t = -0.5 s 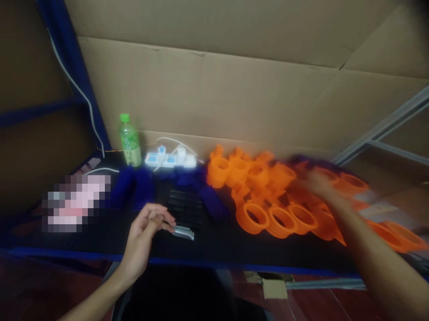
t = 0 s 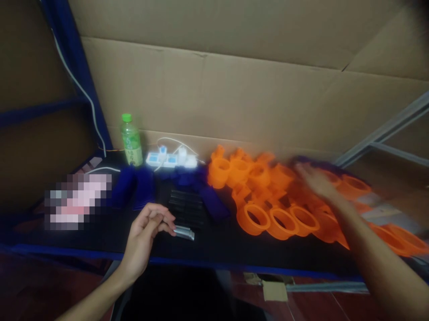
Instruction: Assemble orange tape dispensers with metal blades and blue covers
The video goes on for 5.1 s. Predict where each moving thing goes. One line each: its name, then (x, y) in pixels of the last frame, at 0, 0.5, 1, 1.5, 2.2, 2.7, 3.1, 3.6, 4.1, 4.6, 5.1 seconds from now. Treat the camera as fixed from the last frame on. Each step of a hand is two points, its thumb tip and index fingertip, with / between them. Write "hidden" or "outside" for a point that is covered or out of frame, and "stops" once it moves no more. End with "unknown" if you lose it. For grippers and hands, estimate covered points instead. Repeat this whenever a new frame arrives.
orange tape dispenser body: (280, 178) (284, 156) (151, 242) (154, 243) (165, 255) (167, 254) (164, 259) (171, 270) (165, 259) (158, 247) (157, 247)
metal blade: hidden hidden hidden (179, 230) (189, 208) (188, 210) (189, 211) (176, 217) (166, 209) (152, 197) (148, 197)
left hand: (162, 211)/(167, 210) (165, 212)/(168, 196) (145, 201)/(159, 199) (150, 202)/(162, 201) (169, 212)/(176, 209) (170, 211)/(178, 209) (173, 216)/(178, 213) (182, 227)/(185, 221) (175, 217)/(176, 213) (157, 203)/(162, 203) (154, 203)/(160, 202)

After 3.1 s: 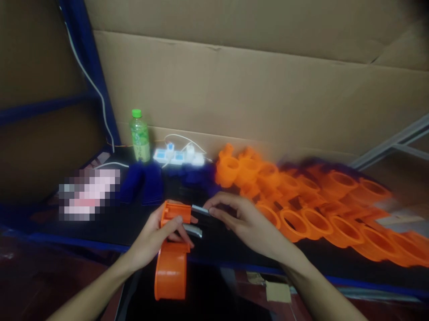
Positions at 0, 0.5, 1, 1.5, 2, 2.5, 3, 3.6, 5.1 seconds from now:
orange tape dispenser body: (172, 255) (180, 266) (174, 255) (166, 243) (166, 243) (166, 242) (178, 254) (169, 254) (176, 257)
metal blade: (200, 210) (187, 215) (176, 207) (162, 193) (158, 193) (159, 193) (175, 202) (167, 199) (164, 198)
small black insert: hidden hidden hidden hidden hidden (192, 198) (176, 209) (171, 206) (167, 204)
small blue end cap: hidden hidden hidden hidden hidden hidden hidden (195, 178) (174, 206)
left hand: (183, 214)/(187, 210) (193, 225)/(194, 219) (185, 215)/(185, 210) (167, 200)/(172, 200) (165, 200)/(169, 199) (166, 200)/(169, 198) (186, 214)/(184, 206) (170, 201)/(177, 207) (164, 200)/(166, 206)
right hand: (209, 208)/(205, 210) (196, 211)/(190, 216) (188, 201)/(181, 205) (190, 206)/(190, 202) (192, 206)/(190, 203) (196, 201)/(193, 195) (192, 216)/(182, 208) (206, 184)/(196, 180) (185, 216)/(173, 206)

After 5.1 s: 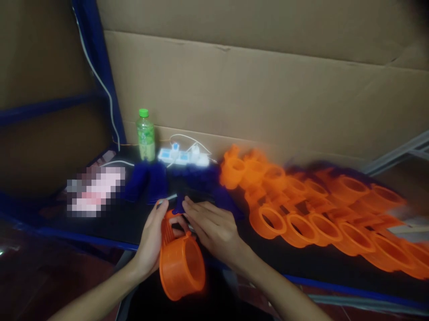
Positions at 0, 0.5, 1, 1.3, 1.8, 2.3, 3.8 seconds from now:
orange tape dispenser body: (180, 257) (180, 258) (180, 264) (180, 268) (187, 249) (185, 243) (189, 233)
large blue cover: (228, 202) (228, 202) (226, 200) (225, 199) (226, 196) (193, 214) (203, 228)
metal blade: (169, 198) (171, 201) hidden hidden hidden hidden (169, 213)
small blue end cap: (180, 206) (180, 209) (185, 212) (184, 212) (172, 204) (169, 202) (173, 234)
left hand: (170, 200)/(171, 206) (173, 203)/(172, 207) (180, 205)/(188, 203) (178, 207)/(189, 201) (174, 201)/(181, 190) (168, 200)/(168, 185) (189, 231)/(164, 188)
right hand: (190, 217)/(179, 206) (191, 224)/(180, 212) (220, 204)/(209, 194) (230, 198)/(234, 196) (231, 195)/(233, 198) (191, 229)/(203, 222) (202, 235)/(200, 207)

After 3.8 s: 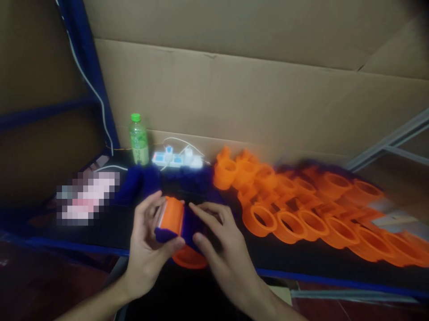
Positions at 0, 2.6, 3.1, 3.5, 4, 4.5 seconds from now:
orange tape dispenser body: (284, 186) (242, 192) (170, 235) (164, 240) (167, 254) (167, 266)
metal blade: hidden hidden hidden (187, 231) (201, 212) (206, 217)
left hand: (181, 232)/(156, 190) (180, 214)/(182, 194) (153, 193)/(162, 184) (156, 196)/(164, 187) (166, 203)/(175, 192) (172, 211)/(182, 200)
right hand: (194, 235)/(192, 208) (258, 203)/(257, 206) (194, 238)/(191, 237) (196, 230)/(194, 233) (208, 210)/(210, 216) (214, 217)/(217, 224)

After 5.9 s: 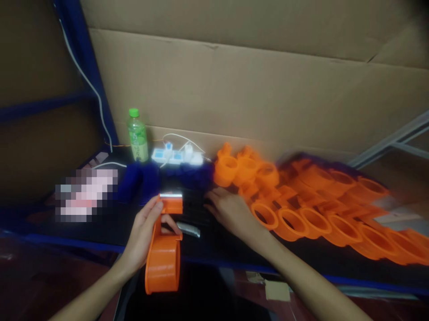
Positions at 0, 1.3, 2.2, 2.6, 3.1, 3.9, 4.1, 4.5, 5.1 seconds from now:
orange tape dispenser body: (163, 250) (167, 259) (172, 260) (174, 260) (174, 267) (158, 256) (166, 268) (171, 257) (176, 263)
metal blade: (171, 195) (167, 200) (165, 199) (165, 198) (167, 202) (153, 198) hidden hidden hidden
small black insert: (204, 201) (171, 207) (168, 205) (167, 205) (172, 209) hidden hidden hidden hidden
small blue end cap: hidden (201, 173) (173, 207) (174, 205) (177, 212) (163, 208) (164, 211) (159, 209) (160, 213)
right hand: (209, 203)/(207, 199) (204, 176)/(200, 174) (183, 214)/(174, 208) (186, 216)/(180, 211) (187, 227)/(180, 221) (211, 216)/(206, 209) (222, 203)/(224, 195) (227, 206)/(225, 194) (223, 194)/(225, 192)

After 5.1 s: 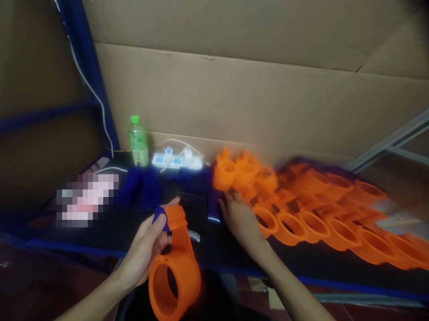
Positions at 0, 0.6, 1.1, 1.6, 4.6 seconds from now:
orange tape dispenser body: (176, 267) (177, 254) (180, 253) (183, 258) hidden
orange tape dispenser body: (265, 178) (265, 178) (265, 178) (265, 178) (235, 197)
large blue cover: (214, 205) (216, 201) (181, 225) (190, 243) hidden
small blue end cap: (160, 218) (158, 212) (159, 216) (163, 234) hidden
left hand: (166, 211)/(176, 197) (164, 205)/(167, 192) (164, 208)/(161, 192) (175, 230)/(167, 198) (184, 224)/(187, 199)
right hand: (222, 198)/(224, 196) (217, 205)/(221, 194) (199, 246)/(183, 213) (196, 233)/(190, 207) (244, 191)/(238, 187)

